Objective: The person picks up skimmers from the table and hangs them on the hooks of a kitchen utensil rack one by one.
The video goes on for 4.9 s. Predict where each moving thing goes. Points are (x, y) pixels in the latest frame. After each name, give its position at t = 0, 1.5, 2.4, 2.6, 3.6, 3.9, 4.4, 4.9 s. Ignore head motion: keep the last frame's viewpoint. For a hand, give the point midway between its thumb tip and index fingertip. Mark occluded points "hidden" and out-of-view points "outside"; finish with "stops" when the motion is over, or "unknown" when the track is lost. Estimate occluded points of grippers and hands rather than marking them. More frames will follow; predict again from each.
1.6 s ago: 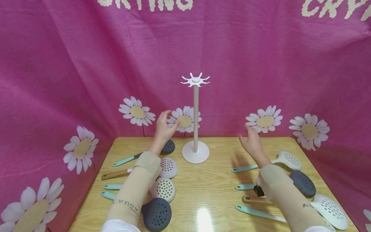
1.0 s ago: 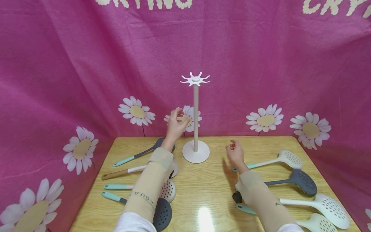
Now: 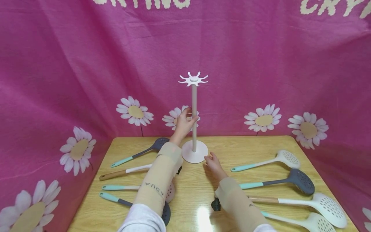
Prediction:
white utensil rack with hooks: (194, 122) (195, 123) (198, 127) (199, 129) (201, 140) (203, 143) (204, 146) (205, 149)
left hand: (198, 113) (199, 113) (203, 118) (204, 119) (206, 129) (207, 132) (208, 136) (210, 138)
right hand: (210, 152) (209, 153) (209, 156) (209, 160) (214, 172) (216, 176) (218, 178) (219, 181)

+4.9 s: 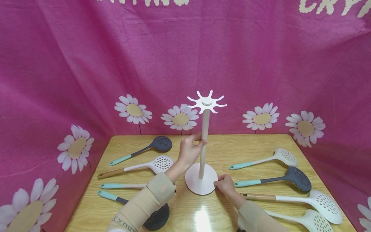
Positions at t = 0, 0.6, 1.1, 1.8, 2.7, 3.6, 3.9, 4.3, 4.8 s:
left hand: (209, 137) (208, 139) (209, 141) (209, 143) (209, 143) (187, 114) (189, 112) stops
right hand: (218, 179) (217, 181) (218, 183) (218, 182) (219, 182) (219, 174) (225, 176) (238, 182) (250, 196)

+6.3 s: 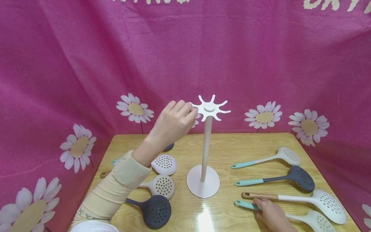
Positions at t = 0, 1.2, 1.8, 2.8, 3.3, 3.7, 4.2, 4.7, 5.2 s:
cream skimmer with mint handle: (291, 217) (268, 165) (262, 141) (238, 122) (232, 119) (230, 117) (226, 118) (221, 126) (216, 132)
right hand: (254, 207) (259, 161) (252, 131) (230, 110) (226, 110) (226, 112) (222, 114) (220, 116) (215, 120)

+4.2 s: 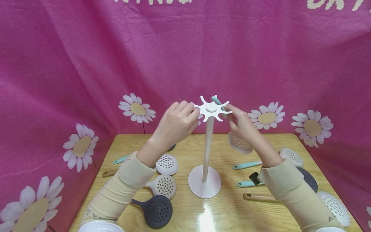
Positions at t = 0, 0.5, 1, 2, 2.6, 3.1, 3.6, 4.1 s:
cream skimmer with mint handle: (228, 119) (223, 126) (218, 132) (212, 135) stops
right hand: (224, 114) (222, 116) (217, 120) (215, 120) (214, 121) (219, 123) (225, 135) (236, 150)

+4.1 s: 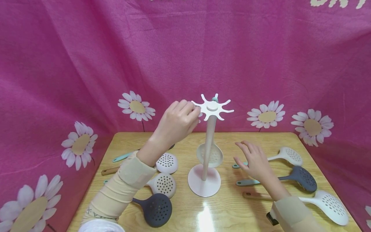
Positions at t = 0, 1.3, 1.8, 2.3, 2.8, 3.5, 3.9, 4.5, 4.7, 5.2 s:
white skimmer with wooden handle: (303, 200) (303, 200) (296, 199) (296, 199) (296, 198) (294, 193) (295, 189) (300, 182) (303, 179) (268, 151)
right hand: (236, 149) (253, 185) (255, 193) (255, 194) (255, 195) (256, 186) (256, 179) (258, 164) (258, 161) (258, 148)

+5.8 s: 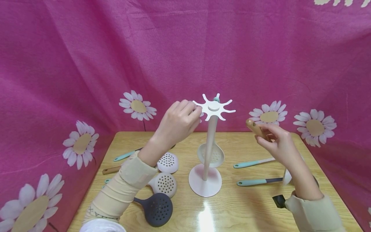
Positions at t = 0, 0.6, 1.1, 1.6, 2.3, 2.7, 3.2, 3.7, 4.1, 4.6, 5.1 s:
white skimmer with wooden handle: (270, 146) (262, 138) (253, 134) (248, 131) (241, 133) (236, 133) (232, 135) (229, 136) (227, 137) stops
right hand: (256, 132) (251, 121) (242, 114) (236, 112) (230, 114) (226, 115) (225, 116) stops

